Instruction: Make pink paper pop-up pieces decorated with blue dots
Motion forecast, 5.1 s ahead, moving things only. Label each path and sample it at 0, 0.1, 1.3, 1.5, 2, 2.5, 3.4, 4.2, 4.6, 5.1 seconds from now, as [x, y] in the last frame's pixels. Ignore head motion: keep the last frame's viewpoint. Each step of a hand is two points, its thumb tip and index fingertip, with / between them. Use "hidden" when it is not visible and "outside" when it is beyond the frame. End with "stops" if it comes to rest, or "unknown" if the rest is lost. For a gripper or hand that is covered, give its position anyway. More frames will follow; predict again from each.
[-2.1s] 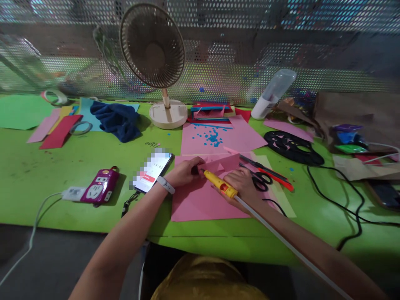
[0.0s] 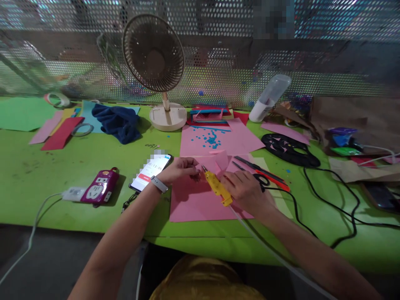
yellow hot glue gun: [218, 187] [218, 187] [223, 186] [224, 186] [222, 186] [223, 186] [226, 186] [247, 171] [293, 147] [291, 152]
folded pink paper pop-up piece: [212, 163] [212, 164] [217, 156] [217, 155] [217, 157] [220, 157] [219, 158] [213, 164] [215, 163] [216, 164]
right hand: [225, 181]/[220, 178] [225, 181]/[220, 178] [226, 188]/[220, 180] [227, 188]/[222, 181] [225, 189]/[222, 182] [224, 190]/[222, 184] [228, 186]/[233, 190] [237, 174]/[240, 169] [288, 155]/[292, 142] [292, 156]/[289, 145]

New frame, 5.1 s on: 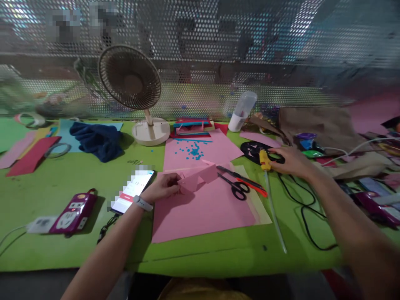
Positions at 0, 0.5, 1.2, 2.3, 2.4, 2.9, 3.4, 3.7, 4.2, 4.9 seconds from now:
left hand: [181, 189]/[181, 186] [181, 189]/[183, 187] [182, 190]/[183, 185] [186, 181]/[184, 187] [185, 181]/[183, 187] [185, 182]/[182, 190] [186, 184]/[182, 192] [186, 184]/[182, 192] [178, 179]/[176, 183] [182, 182]/[178, 186]
right hand: [268, 162]/[265, 152] [199, 153]/[199, 153] [204, 151]/[202, 152] [188, 185]/[188, 185] [188, 184]/[189, 184] [186, 187]/[186, 187] [187, 189]/[186, 189] [188, 189]/[187, 189] [191, 188]/[191, 188] [188, 185]/[188, 186]

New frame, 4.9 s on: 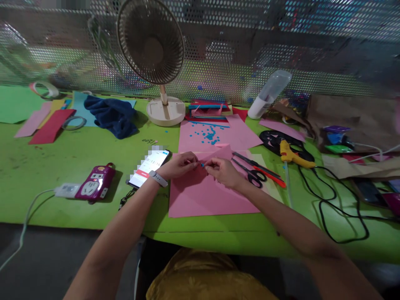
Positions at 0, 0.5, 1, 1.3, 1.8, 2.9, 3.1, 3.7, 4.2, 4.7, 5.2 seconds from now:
folded pink paper pop-up piece: [212, 157] [212, 157] [213, 157] [213, 157] [213, 157] [210, 170] [211, 175] stops

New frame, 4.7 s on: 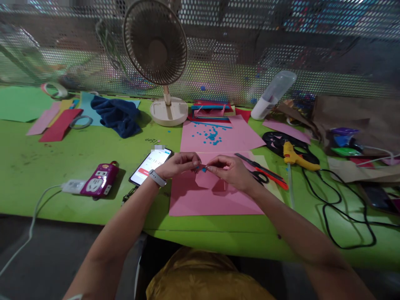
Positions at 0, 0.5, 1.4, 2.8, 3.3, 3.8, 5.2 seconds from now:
yellow hot glue gun: [293, 156] [293, 156] [293, 156] [293, 156] [293, 156] [293, 156] [301, 151]
folded pink paper pop-up piece: [212, 175] [211, 177] [211, 178] [211, 178] [210, 167] [215, 162] [215, 162]
left hand: [201, 164]/[197, 170] [202, 164]/[197, 171] [202, 165]/[198, 172] [202, 165]/[198, 170] [191, 144]/[191, 150] [189, 140]/[188, 149] [195, 153]/[193, 156]
right hand: [207, 168]/[206, 168] [207, 169]/[207, 170] [205, 171]/[207, 170] [201, 173]/[205, 173] [201, 163]/[207, 165] [216, 148]/[217, 150] [306, 160]/[309, 150]

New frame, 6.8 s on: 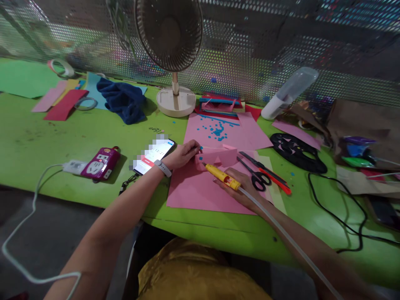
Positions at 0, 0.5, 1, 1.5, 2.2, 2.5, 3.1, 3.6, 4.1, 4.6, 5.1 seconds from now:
yellow hot glue gun: [223, 177] [224, 177] [223, 177] [260, 166] [291, 157] stops
small blue paper dot: [201, 148] [201, 148] [201, 149] [200, 147] [196, 139] [203, 143] [207, 151] [207, 152] [208, 152] [209, 153] [205, 163]
left hand: [199, 149]/[199, 152] [200, 149]/[200, 152] [199, 149]/[200, 152] [200, 147]/[199, 151] [198, 139]/[195, 144] [203, 144]/[200, 148] [203, 151]/[203, 155] [204, 152]/[204, 157] [204, 152]/[204, 156] [200, 156]/[203, 152] [195, 166]/[195, 163]

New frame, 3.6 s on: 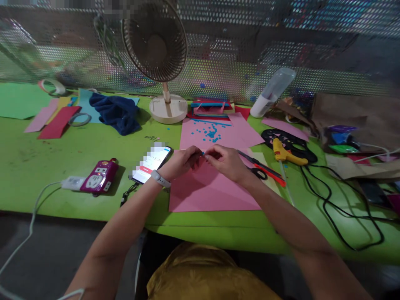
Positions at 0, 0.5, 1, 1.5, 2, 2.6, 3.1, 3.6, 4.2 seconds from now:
small blue paper dot: [203, 154] [204, 155] [205, 155] [202, 166] stops
left hand: [200, 155]/[201, 159] [200, 155]/[201, 159] [197, 158]/[199, 154] [193, 169]/[193, 167] stops
right hand: [206, 156]/[205, 157] [206, 157]/[205, 157] [209, 157]/[208, 158] [206, 167]/[203, 169] stops

